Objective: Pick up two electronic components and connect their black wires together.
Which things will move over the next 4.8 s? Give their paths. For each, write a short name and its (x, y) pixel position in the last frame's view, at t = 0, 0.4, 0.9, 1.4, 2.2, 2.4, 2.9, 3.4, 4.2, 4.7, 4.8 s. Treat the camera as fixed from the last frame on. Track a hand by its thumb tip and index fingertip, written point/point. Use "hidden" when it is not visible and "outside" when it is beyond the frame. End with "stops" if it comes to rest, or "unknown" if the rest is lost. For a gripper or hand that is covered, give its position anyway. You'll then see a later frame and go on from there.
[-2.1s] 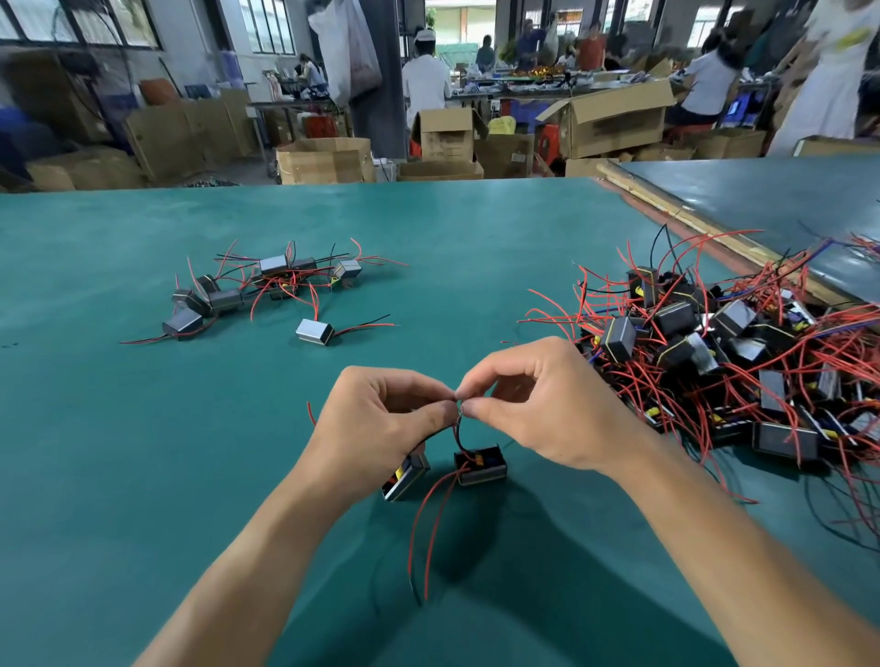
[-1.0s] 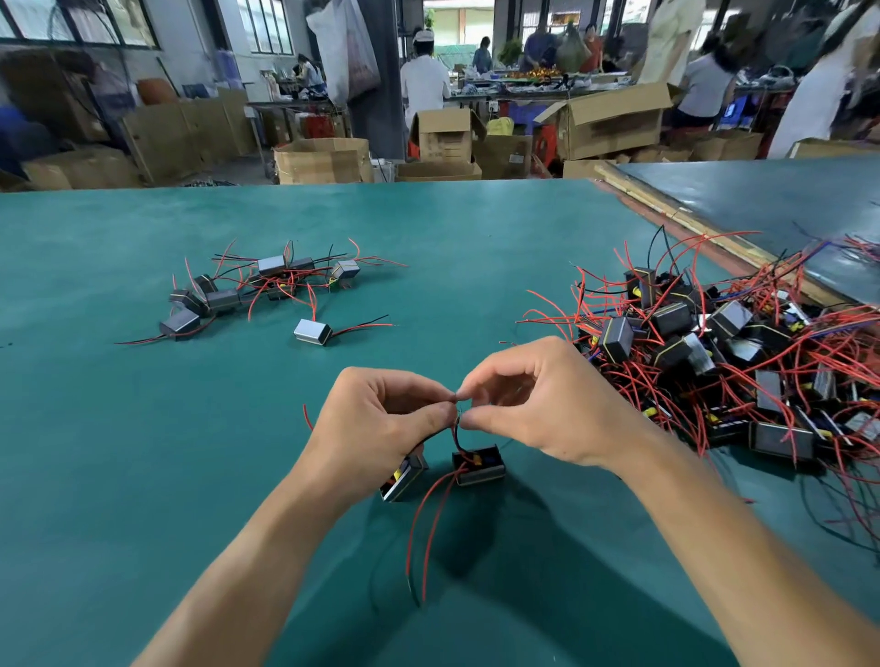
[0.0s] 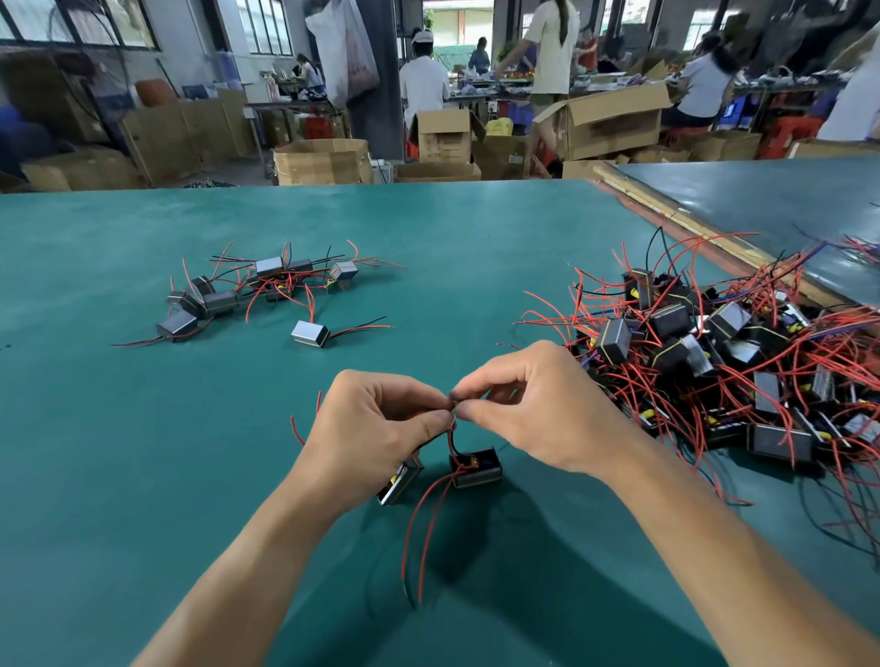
black and grey component with red and black wires: (476, 469) (476, 469) (474, 465) (474, 468) (473, 469) (469, 472) (460, 487) stops
left hand: (448, 418)/(453, 412) (447, 414)/(442, 406) (447, 407)/(451, 418) (447, 409)/(454, 418) (451, 402)/(453, 425) (438, 394)/(442, 419) (432, 397)/(441, 420) (436, 402)/(445, 422) (449, 406)/(454, 426) (428, 394)/(437, 414) (431, 396)/(439, 416)
right hand: (457, 404)/(452, 407) (457, 405)/(455, 413) (457, 392)/(450, 394) (454, 397)/(455, 404) (450, 409)/(462, 426) (452, 429)/(452, 414) (437, 425)/(453, 415) (438, 418)/(456, 416) (450, 398)/(460, 420) (443, 403)/(443, 398) (443, 404)/(446, 403)

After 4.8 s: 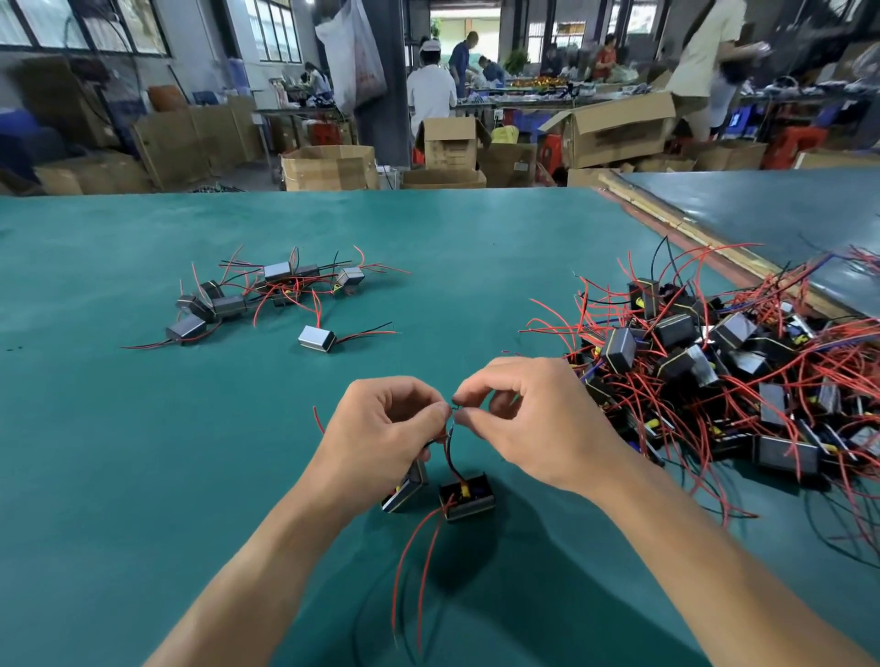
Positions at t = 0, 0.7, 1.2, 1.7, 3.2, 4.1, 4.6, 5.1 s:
black and grey component with red and black wires: (404, 487) (406, 490) (408, 490) (407, 487) (405, 488) (406, 498) (398, 489) (647, 288)
black and grey component with red and black wires: (466, 498) (466, 498) (468, 501) (466, 499) (451, 495) (444, 496) (429, 484) (665, 271)
left hand: (438, 405)/(447, 425) (443, 404)/(447, 425) (449, 411)/(455, 429) (441, 402)/(449, 418) (430, 396)/(440, 407) (444, 401)/(425, 402) (429, 374)/(416, 375) (405, 374)/(395, 389)
right hand: (451, 414)/(454, 412) (463, 420)/(464, 422) (452, 408)/(465, 424) (467, 398)/(469, 406) (422, 529)/(405, 467) (405, 527)/(402, 475) (396, 506)/(407, 483) (645, 287)/(664, 267)

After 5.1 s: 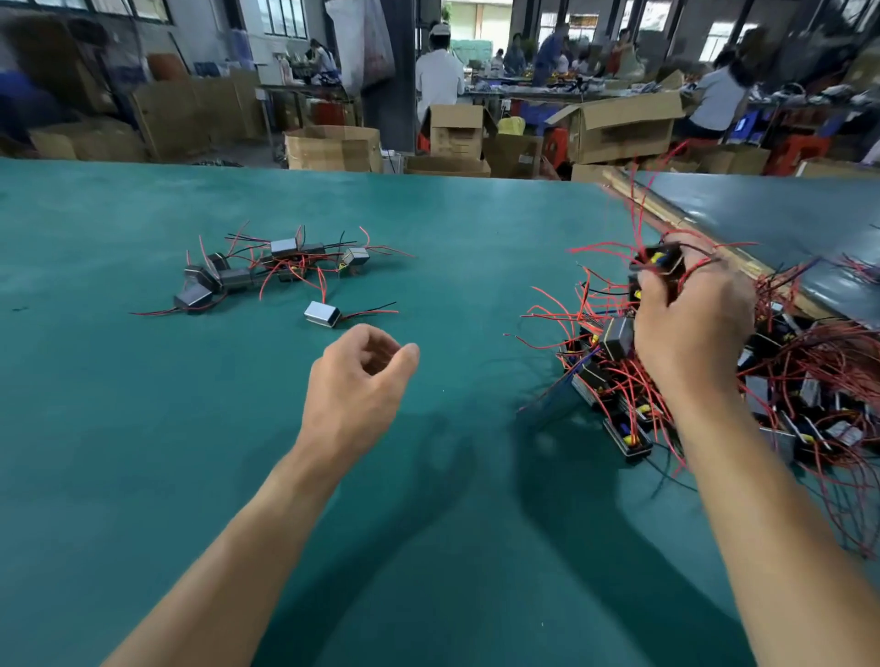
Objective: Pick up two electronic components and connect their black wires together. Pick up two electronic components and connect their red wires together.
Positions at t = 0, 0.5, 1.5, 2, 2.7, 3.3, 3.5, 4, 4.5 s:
black and grey component with red and black wires: (649, 275) (643, 295) (631, 331) stops
black and grey component with red and black wires: (667, 260) (655, 295) (630, 365) stops
black and grey component with red and black wires: (194, 296) (194, 296) (194, 296) hidden hidden (417, 372) (419, 386) (432, 418) (444, 408)
black and grey component with red and black wires: (235, 278) (235, 278) hidden hidden hidden hidden hidden (496, 403) (469, 398)
black and grey component with red and black wires: (322, 314) (322, 314) (322, 314) (322, 314) (322, 314) (441, 354) (447, 359) stops
left hand: (412, 346)/(402, 360) (414, 358)/(403, 370) (317, 302)/(267, 274) (264, 288)/(256, 273) (297, 301)/(260, 278) (403, 386)/(413, 365) (457, 393)/(448, 377) (427, 375)/(450, 364) (454, 420)/(441, 403)
right hand: (647, 274)/(666, 256) (560, 344)/(563, 279) (431, 418)/(442, 439) (430, 428)/(439, 446) (435, 431)/(439, 445) (459, 403)/(445, 394) (456, 427)/(443, 366) (470, 413)/(466, 382) (462, 416)/(479, 399)

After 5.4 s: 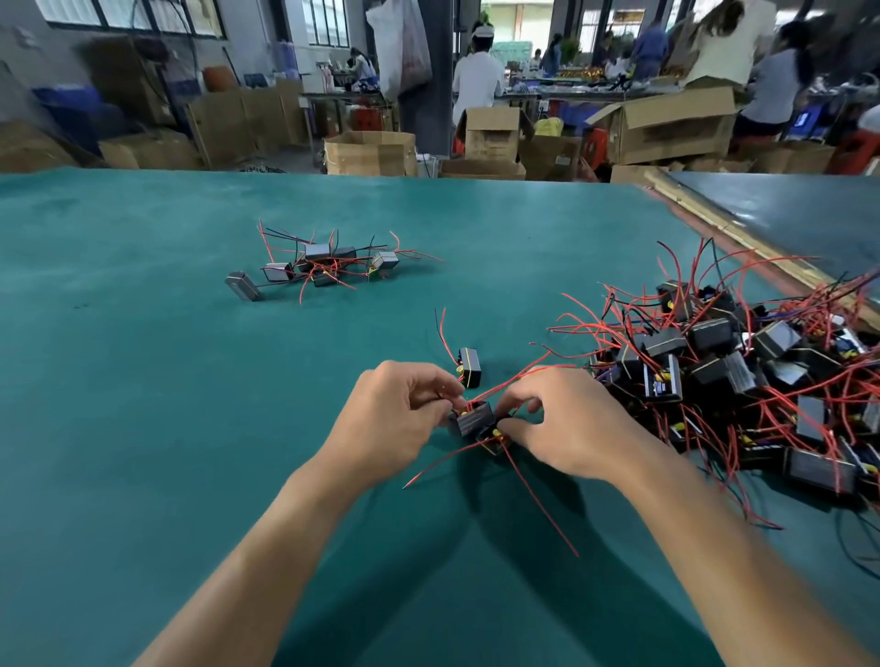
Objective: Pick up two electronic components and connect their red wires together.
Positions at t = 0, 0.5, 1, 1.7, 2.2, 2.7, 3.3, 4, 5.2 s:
black and grey component with red and black wires: (474, 421) (456, 431) (449, 426) (426, 439) hidden hidden hidden hidden hidden
black and grey component with red and black wires: (500, 435) (503, 426) (497, 435) (495, 453) (491, 448) (490, 448) (487, 450) (480, 461) (479, 459)
left hand: (441, 408)/(461, 402) (468, 405)/(467, 420) (446, 414)/(455, 416) (438, 416)/(432, 404) (453, 411)/(457, 409) (446, 409)/(459, 404) (466, 418)/(467, 427) (486, 423)/(477, 419) (476, 407)/(481, 400)
right hand: (495, 422)/(490, 418) (494, 396)/(495, 404) (497, 405)/(495, 410) (491, 405)/(489, 413) (489, 409)/(480, 406) (501, 403)/(493, 409) (500, 402)/(492, 406) (489, 407)/(486, 409) (482, 420)/(485, 434)

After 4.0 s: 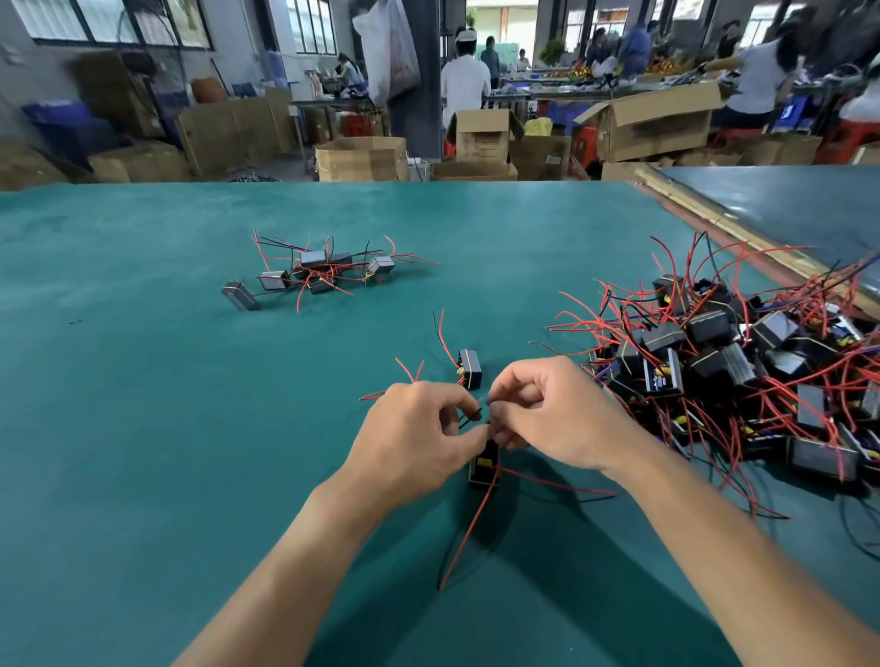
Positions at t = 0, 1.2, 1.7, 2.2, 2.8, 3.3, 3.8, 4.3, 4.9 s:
left hand: (488, 425)/(479, 421) (477, 410)/(482, 402) (483, 408)/(482, 404) (480, 410)/(482, 410) (481, 410)/(473, 423) (479, 407)/(469, 420) (477, 423)/(467, 428) (477, 414)/(465, 426) (471, 400)/(454, 422)
right hand: (491, 408)/(488, 411) (484, 422)/(488, 436) (485, 423)/(487, 434) (482, 425)/(480, 433) (479, 424)/(478, 434) (485, 420)/(484, 431) (483, 423)/(489, 434) stops

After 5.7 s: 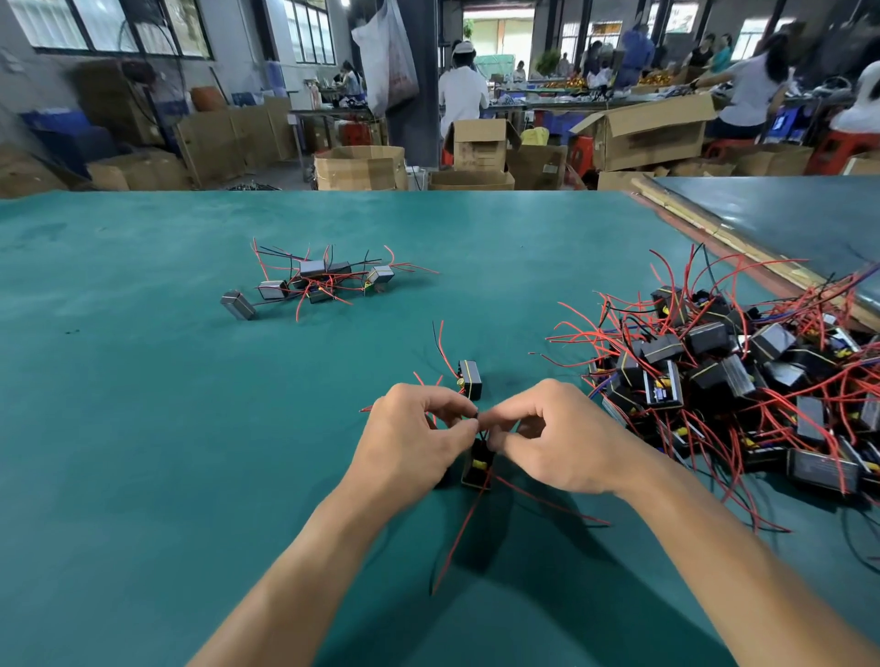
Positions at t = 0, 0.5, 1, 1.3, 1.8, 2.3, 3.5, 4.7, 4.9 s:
black and grey component with red and black wires: (477, 465) (486, 465) (485, 465) (482, 469) (483, 470) (481, 479) (491, 488) (473, 493) (476, 493)
left hand: (472, 418)/(480, 423) (480, 433)/(482, 436) (491, 435)/(488, 438) (494, 440)/(490, 443) (493, 441)/(500, 449) (486, 420)/(485, 441) (487, 433)/(496, 450) (485, 439)/(480, 459) (487, 436)/(467, 450)
right hand: (493, 430)/(459, 433) (491, 419)/(487, 426) (479, 421)/(498, 439) (492, 432)/(500, 448) (501, 436)/(495, 444) (485, 414)/(484, 419) (489, 424)/(500, 438) (480, 416)/(505, 444) (487, 427)/(505, 454)

